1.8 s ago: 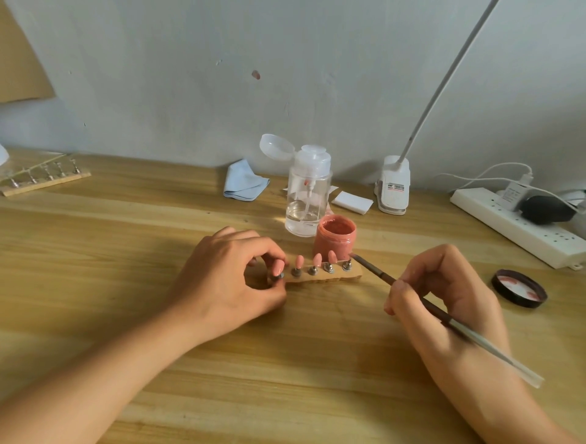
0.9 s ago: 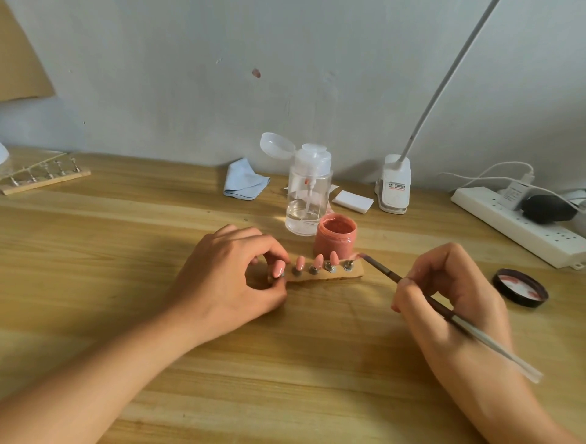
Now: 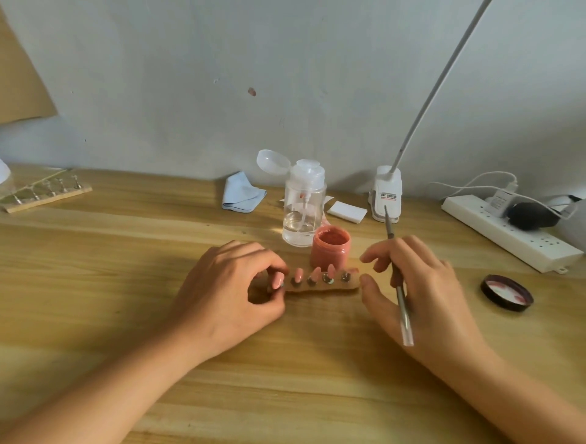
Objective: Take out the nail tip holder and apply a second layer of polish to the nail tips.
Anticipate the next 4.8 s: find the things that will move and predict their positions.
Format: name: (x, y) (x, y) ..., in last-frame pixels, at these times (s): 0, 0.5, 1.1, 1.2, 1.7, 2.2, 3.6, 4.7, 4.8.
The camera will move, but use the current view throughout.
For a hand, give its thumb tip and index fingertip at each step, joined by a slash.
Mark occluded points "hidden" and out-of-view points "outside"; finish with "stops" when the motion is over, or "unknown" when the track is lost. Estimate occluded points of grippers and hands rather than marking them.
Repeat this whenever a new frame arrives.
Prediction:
nail polish brush: (398, 277) (401, 281) (412, 294) (411, 295) (421, 317) (414, 349) (417, 360) (395, 318) (411, 305)
small pink nail tip: (353, 271) (362, 268) (345, 272) (345, 274) (326, 269) (322, 267) (320, 269) (346, 284) (363, 274)
left hand: (281, 290)/(283, 283) (282, 289)/(282, 281) (333, 276)/(352, 278) (338, 278)/(353, 280) (325, 269)/(334, 279) (315, 268)/(330, 275) (311, 266)/(329, 270) (341, 279)/(344, 288) (316, 267)/(316, 261)
right hand: (359, 283)/(360, 263) (365, 274)/(361, 274) (359, 276)/(351, 278) (353, 278)/(348, 278) (390, 276)/(374, 241) (371, 313)/(358, 298) (375, 324)/(359, 311) (343, 295)/(340, 275) (358, 282)/(357, 267)

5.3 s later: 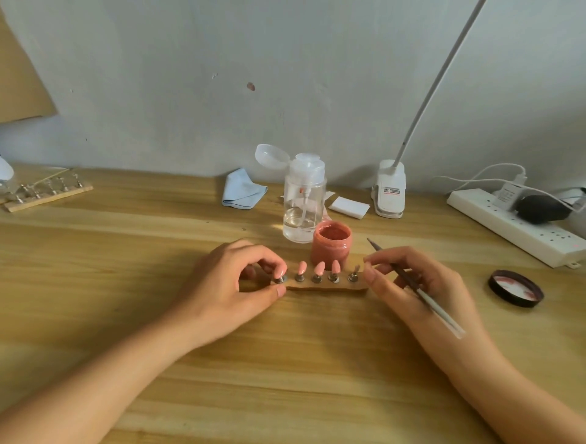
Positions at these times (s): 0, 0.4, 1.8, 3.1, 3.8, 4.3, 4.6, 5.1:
nail polish brush: (416, 287) (408, 289) (421, 285) (417, 293) (420, 292) (415, 296) (409, 294) (451, 281)
right hand: (366, 276)/(365, 264) (360, 282)/(358, 269) (368, 277)/(373, 259) (373, 277)/(368, 275) (368, 284)/(370, 270) (368, 281)/(367, 275) (362, 285)/(364, 272) (420, 251)/(393, 239)

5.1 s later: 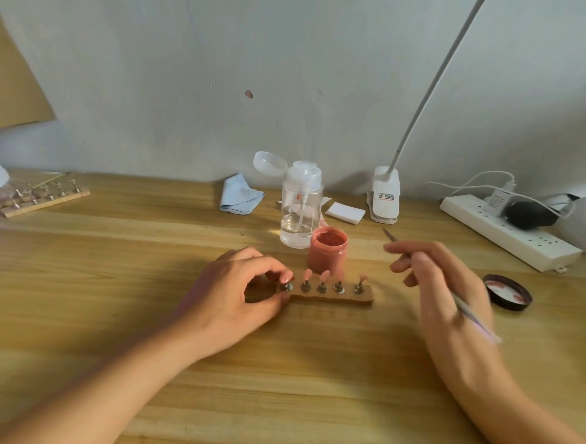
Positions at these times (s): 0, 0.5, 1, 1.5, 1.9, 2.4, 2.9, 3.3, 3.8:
nail polish brush: (442, 287) (421, 345) (434, 340) (424, 307) (373, 232) (577, 276) (538, 256) (426, 242) (260, 208)
wooden holder with pink nail tips: (323, 293) (323, 292) (322, 293) (324, 292) (332, 294) (331, 293) (381, 309) stops
black round jar lid: (506, 292) (506, 292) (506, 292) (506, 292) (506, 292) (506, 292) (516, 274) (501, 281) (484, 288)
left hand: (290, 296)/(290, 289) (288, 298)/(286, 291) (289, 298)/(287, 291) (288, 297)/(286, 292) (288, 298)/(292, 272) (289, 300)/(293, 279) (302, 271)/(321, 263) (364, 246)/(372, 251) (264, 237)/(284, 252)
right hand: (413, 257)/(387, 246) (383, 313)/(387, 310) (392, 310)/(393, 308) (392, 277)/(397, 252) (377, 249)/(370, 208) (512, 291)/(537, 271) (473, 263)/(516, 240) (443, 259)/(425, 201) (455, 328)/(458, 293)

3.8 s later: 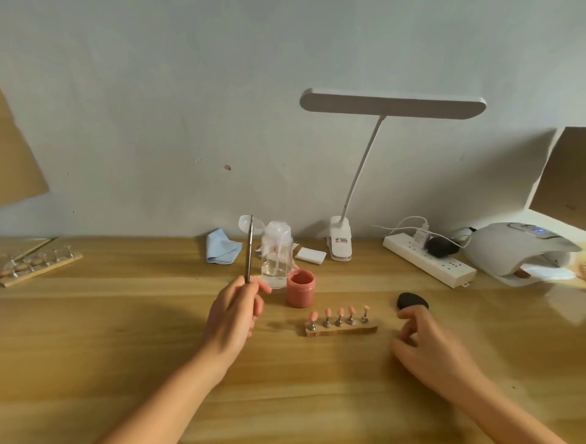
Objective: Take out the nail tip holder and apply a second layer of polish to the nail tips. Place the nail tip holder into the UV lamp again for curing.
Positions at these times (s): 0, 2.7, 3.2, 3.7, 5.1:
nail polish brush: (248, 261) hidden (346, 272) (356, 269) (359, 267)
wooden holder with pink nail tips: (341, 327) (341, 327) (564, 254) (558, 264) (539, 270)
right hand: (393, 335)/(393, 310) (519, 235)/(519, 228) (537, 280)/(549, 282) (529, 277)/(540, 289) (573, 285)/outside

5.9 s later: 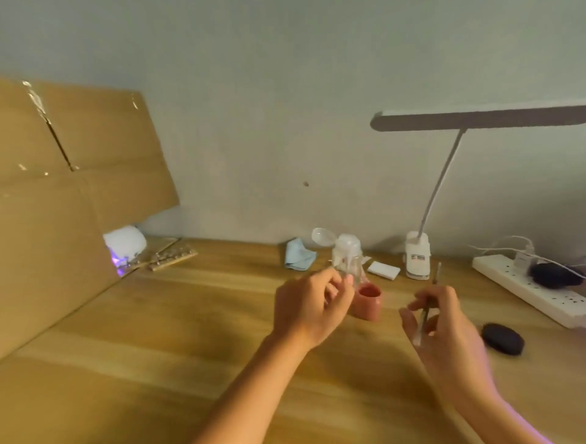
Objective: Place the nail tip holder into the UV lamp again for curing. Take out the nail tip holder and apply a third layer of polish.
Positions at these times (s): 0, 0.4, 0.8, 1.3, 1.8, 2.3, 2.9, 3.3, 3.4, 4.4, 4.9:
nail polish brush: (428, 304) (421, 307) (415, 309) (407, 313) (444, 322) (427, 286) (444, 334) (458, 328) (455, 325) (449, 298) (439, 324)
wooden holder with clear nail tips: (173, 260) (173, 260) (202, 286) (251, 331) (372, 374) (375, 377) (386, 375) (391, 369) (386, 351) (381, 342) (379, 342)

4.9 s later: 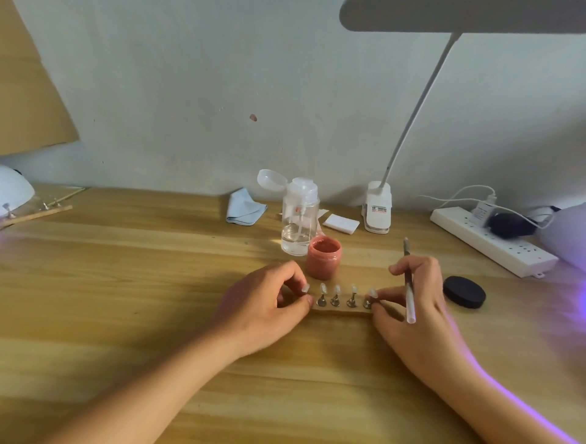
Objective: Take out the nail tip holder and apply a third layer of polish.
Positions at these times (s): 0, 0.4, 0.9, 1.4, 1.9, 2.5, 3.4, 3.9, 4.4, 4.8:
nail polish brush: (408, 280) (402, 280) (395, 285) (398, 284) (385, 291) (384, 291) (386, 290) (390, 288) (394, 288) (406, 293)
wooden holder with clear nail tips: (338, 305) (335, 309) (335, 311) (335, 314) stops
left hand: (314, 299)/(302, 293) (323, 307)/(321, 299) (325, 314)/(318, 305) (335, 319)/(315, 306) (336, 327)/(332, 306) (337, 319)/(339, 312) (329, 319)/(330, 311) (340, 330)/(335, 306) (360, 324)/(338, 305) (359, 318)/(349, 309)
right hand: (375, 306)/(389, 280) (362, 308)/(383, 278) (359, 312)/(378, 281) (362, 311)/(379, 284) (357, 317)/(365, 284) (351, 320)/(365, 284) (349, 320)/(365, 288) (353, 321)/(369, 284) (354, 323)/(375, 287) (364, 322)/(387, 294)

